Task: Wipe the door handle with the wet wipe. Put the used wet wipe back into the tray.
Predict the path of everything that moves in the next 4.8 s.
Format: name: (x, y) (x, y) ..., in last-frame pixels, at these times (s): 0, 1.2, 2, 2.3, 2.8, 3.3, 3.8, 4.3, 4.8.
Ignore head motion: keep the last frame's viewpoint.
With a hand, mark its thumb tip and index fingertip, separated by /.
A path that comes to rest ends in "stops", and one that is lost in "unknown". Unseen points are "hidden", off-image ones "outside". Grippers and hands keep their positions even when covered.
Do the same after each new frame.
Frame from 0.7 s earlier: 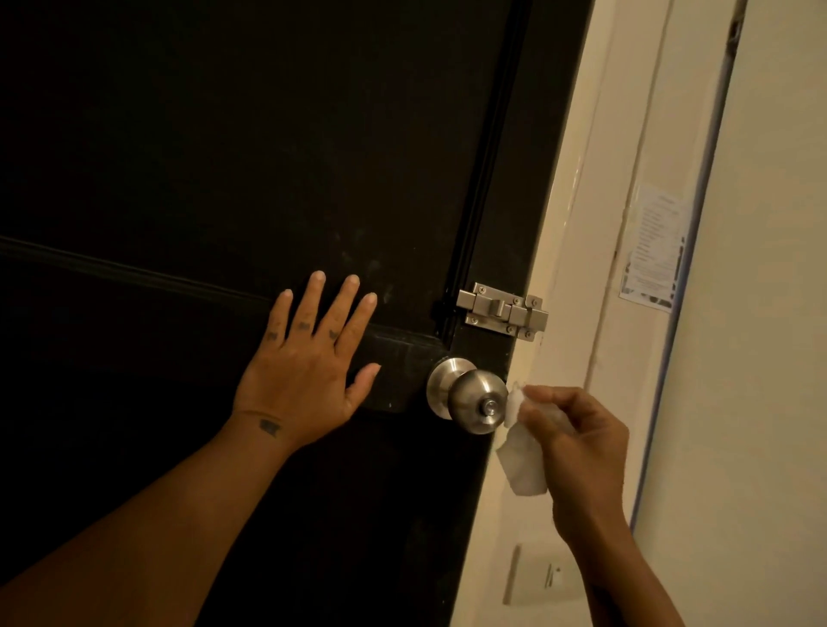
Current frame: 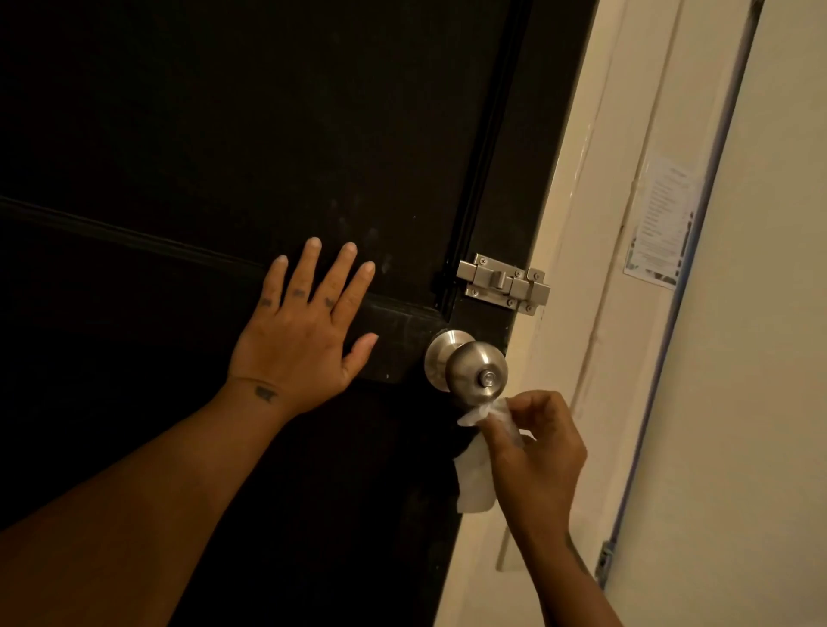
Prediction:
white wet wipe: (479, 455) (521, 375) (617, 542) outside outside outside outside outside outside
left hand: (365, 333)/(353, 264) (365, 332)/(352, 267) (392, 402)/(384, 340) outside/(605, 618) outside outside outside outside outside
right hand: (485, 405)/(501, 407) (520, 331)/(520, 314) (604, 488)/(621, 459) outside outside outside outside outside outside

